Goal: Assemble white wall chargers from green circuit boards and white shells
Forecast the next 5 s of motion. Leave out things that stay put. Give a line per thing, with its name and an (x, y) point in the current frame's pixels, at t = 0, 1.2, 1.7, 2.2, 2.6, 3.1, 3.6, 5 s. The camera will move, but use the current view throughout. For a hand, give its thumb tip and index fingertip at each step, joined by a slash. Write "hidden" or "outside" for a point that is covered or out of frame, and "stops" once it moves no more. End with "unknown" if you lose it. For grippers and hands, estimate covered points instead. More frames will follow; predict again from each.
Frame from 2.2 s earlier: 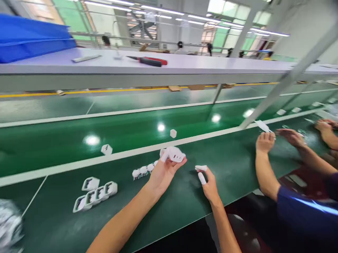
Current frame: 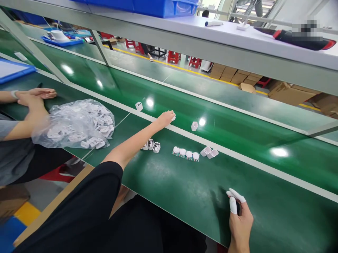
white wall charger: (173, 117) (141, 94) stops
white charger shell: (195, 126) (178, 114) (149, 100) (168, 107) (192, 126) (189, 126) (189, 126) (202, 125)
green circuit board: (196, 157) hidden hidden (215, 139) (207, 145) (202, 146) (201, 145) hidden
left hand: (169, 119)/(173, 120) (191, 120)/(184, 111) (185, 113)/(172, 108) (191, 135)/(174, 120) (198, 144)/(199, 128) (200, 145)/(201, 128) (198, 145)/(201, 128) (202, 145)/(202, 130)
right hand: (230, 197)/(230, 191) (182, 159)/(187, 155) (170, 153)/(171, 150) (204, 139)/(213, 125) (201, 150)/(216, 132) (197, 150)/(211, 133) (196, 149)/(209, 132) (200, 145)/(210, 125)

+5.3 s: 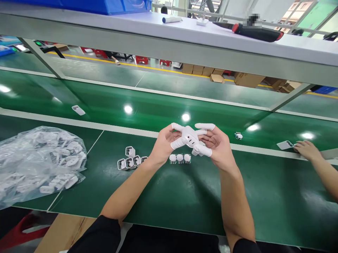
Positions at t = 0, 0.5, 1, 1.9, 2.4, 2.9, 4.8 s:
white charger shell: (190, 138) (192, 138) (183, 138) (173, 186) (164, 174) (163, 170) (189, 180)
left hand: (190, 141)/(185, 133) (193, 142)/(187, 133) (184, 141)/(182, 133) (173, 188)/(175, 181) (167, 180)/(167, 176) (168, 177)/(166, 173) unknown
right hand: (193, 150)/(196, 126) (192, 148)/(192, 131) (180, 151)/(186, 131) (182, 189)/(178, 181) (185, 182)/(187, 170) (185, 182)/(185, 173) (186, 180)/(187, 174)

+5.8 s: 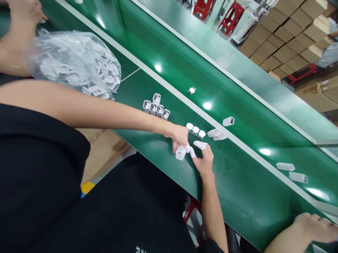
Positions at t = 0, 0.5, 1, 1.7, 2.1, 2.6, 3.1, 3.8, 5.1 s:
white charger shell: (181, 153) (140, 122) (122, 88) (181, 59) (189, 54) stops
green circuit board: (192, 91) (192, 91) (192, 91) (180, 68) (174, 57) hidden (263, 113) (267, 120) (240, 148)
white charger shell: (217, 132) (217, 132) (217, 132) (217, 132) (217, 132) (217, 132) hidden hidden (232, 125)
left hand: (186, 148)/(185, 146) (144, 130)/(142, 125) (133, 103)/(133, 102) (180, 80)/(180, 74) (168, 75)/(168, 70) (187, 69)/(185, 63) (242, 123)/(259, 102) (230, 132)/(237, 115) (230, 131)/(234, 124)
right hand: (192, 148)/(194, 144) (191, 148)/(193, 143) (194, 145)/(194, 142) (195, 144)/(195, 142) (194, 143)/(195, 141) (218, 133)/(229, 125) (250, 122)/(255, 112) (243, 126)/(252, 115) (226, 145)/(235, 143)

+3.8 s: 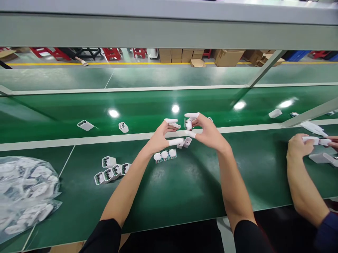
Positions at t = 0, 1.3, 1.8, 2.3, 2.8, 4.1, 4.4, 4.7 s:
green circuit board: (189, 124) (205, 143) (207, 129) (194, 142) (187, 142) (182, 139) (179, 137) (180, 134)
white charger shell: hidden (180, 136) (171, 131) (169, 137) (164, 138) (163, 139) (165, 146) (169, 142)
left hand: (183, 143)/(179, 124) (182, 143)/(181, 135) (175, 139)/(174, 130) (172, 142)/(176, 130) (175, 143)/(177, 133) (178, 148)/(176, 137) (176, 156)/(177, 138) (177, 154)/(179, 131)
right hand: (186, 133)/(184, 120) (196, 147)/(201, 138) (194, 139)/(193, 118) (181, 159)/(186, 131) (177, 158)/(182, 133) (174, 151)/(174, 128) (176, 156)/(171, 128) (182, 146)/(172, 129)

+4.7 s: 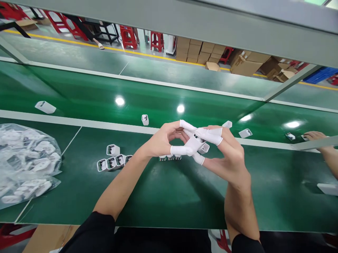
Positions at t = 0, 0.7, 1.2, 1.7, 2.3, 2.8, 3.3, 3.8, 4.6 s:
white charger shell: (193, 145) (195, 140) (198, 134) (189, 133) (176, 122) (162, 121) (126, 127) stops
white charger shell: (227, 125) (227, 125) (227, 125) (227, 125) (227, 125) (186, 123) (172, 131) (147, 184) (149, 172)
green circuit board: (178, 155) (178, 155) (178, 155) (178, 155) (178, 155) (178, 155) (178, 155) (182, 162) (185, 166)
left hand: (192, 158)/(198, 134) (190, 160)/(183, 132) (194, 144)/(188, 124) (189, 132)/(187, 121) (176, 121)/(176, 118) (168, 123)/(164, 117) (185, 129)/(182, 116) (166, 172)/(165, 161) (164, 169)/(163, 153)
right hand: (197, 150)/(197, 131) (196, 155)/(204, 126) (200, 138)/(207, 120) (191, 141)/(191, 120) (193, 129)/(199, 113) (188, 124)/(187, 119) (187, 142)/(190, 139) (180, 164)/(180, 160) (182, 170)/(181, 159)

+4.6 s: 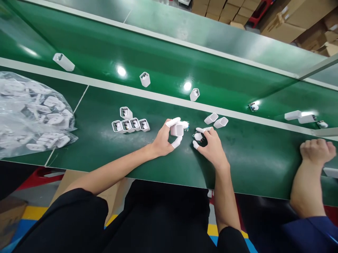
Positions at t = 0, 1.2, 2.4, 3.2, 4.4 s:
white charger shell: (177, 130) (183, 141) (183, 141) (183, 141) (179, 125)
green circuit board: (199, 137) (193, 145) (190, 144) (187, 143) hidden
left hand: (180, 136)/(180, 120) (185, 150)/(192, 132) (186, 152)/(192, 131) (186, 154)/(192, 131) (177, 115)/(178, 120)
right hand: (195, 140)/(195, 130) (190, 155)/(199, 138) (187, 153)/(194, 142) (185, 151)/(186, 147) (203, 141)/(203, 137)

